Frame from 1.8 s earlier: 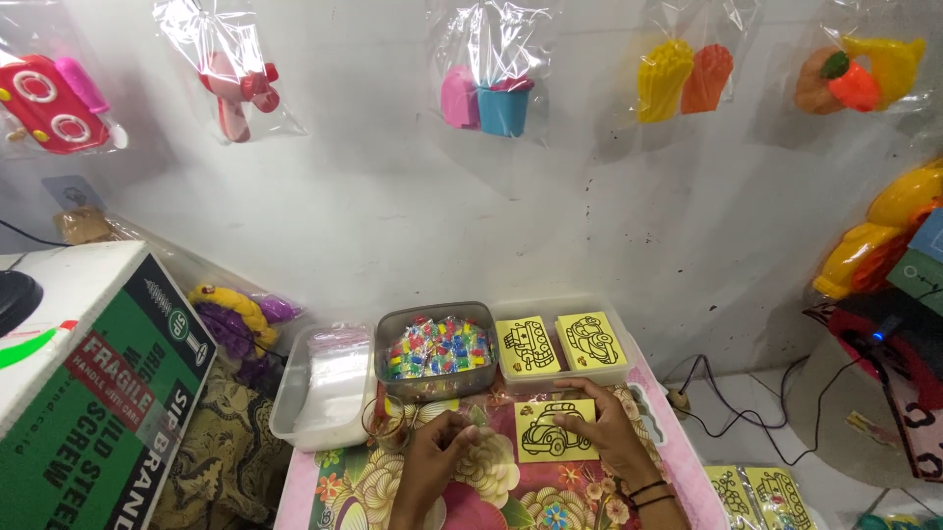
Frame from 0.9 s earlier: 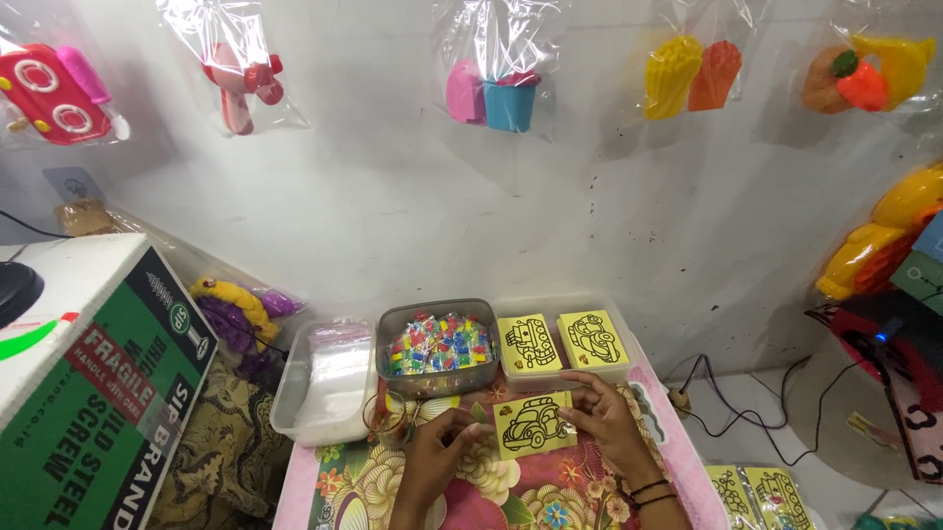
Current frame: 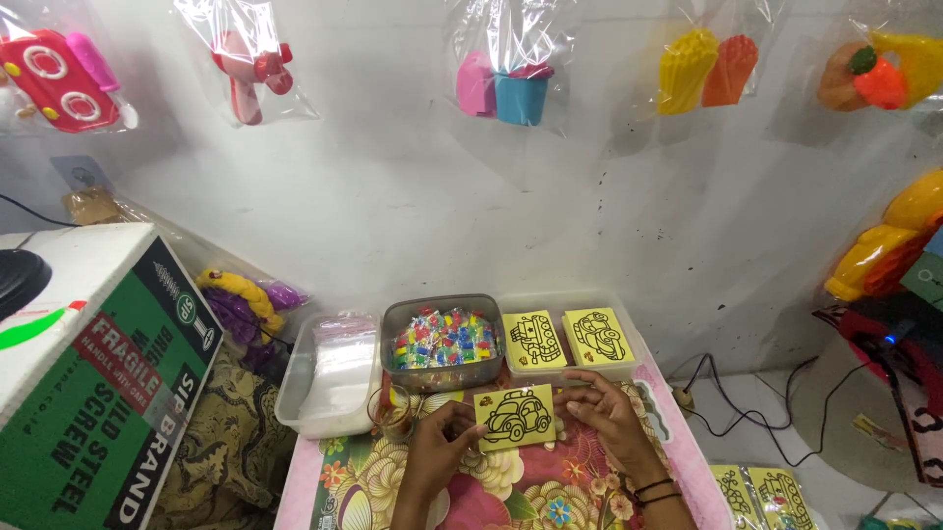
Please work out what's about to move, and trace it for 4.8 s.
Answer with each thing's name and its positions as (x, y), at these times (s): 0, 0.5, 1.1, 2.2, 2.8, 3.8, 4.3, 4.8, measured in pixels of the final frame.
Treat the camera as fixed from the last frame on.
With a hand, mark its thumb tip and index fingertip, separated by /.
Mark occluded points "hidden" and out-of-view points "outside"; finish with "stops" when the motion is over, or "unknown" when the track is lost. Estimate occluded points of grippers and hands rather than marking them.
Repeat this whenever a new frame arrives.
yellow card with car drawing: (514, 418) (506, 418) (501, 422) (495, 425) (503, 437) (512, 433) stops
clear plastic sleeve: (523, 415) (524, 415) (523, 418) (525, 422) (529, 434) stops
left hand: (485, 432)/(481, 422) (484, 432)/(477, 427) (486, 430)/(476, 429) (486, 433)/(482, 421) (491, 451)/(489, 429) (483, 429)/(478, 438) stops
right hand: (571, 408)/(565, 373) (571, 411)/(564, 378) (570, 417)/(558, 390) (561, 418)/(547, 408) (547, 435)/(546, 433) (552, 429)/(549, 426) stops

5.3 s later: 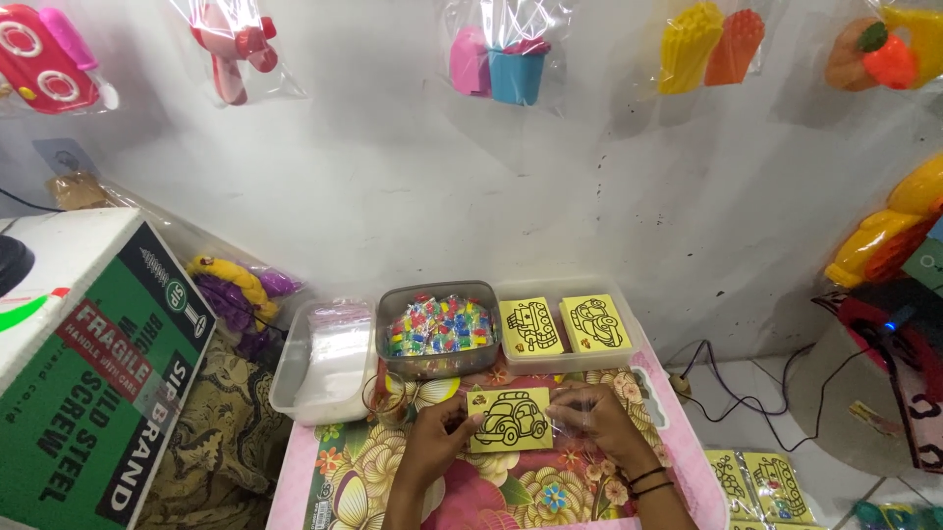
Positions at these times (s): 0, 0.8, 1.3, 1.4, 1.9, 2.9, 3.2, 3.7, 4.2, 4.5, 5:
left hand: (481, 420)/(481, 419) (482, 421)/(485, 417) (478, 417)/(484, 411) (479, 417)/(483, 412) (476, 413)/(481, 410) (475, 412)/(477, 415) (474, 410)/(478, 412) stops
right hand: (549, 415)/(545, 412) (546, 414)/(544, 412) (553, 414)/(547, 384) (553, 412)/(548, 381) (587, 374)/(561, 372) (578, 380)/(560, 380) (580, 381)/(562, 374) (595, 371)/(578, 367) (581, 382)/(571, 384) (589, 378)/(576, 377) (578, 383)/(553, 382)

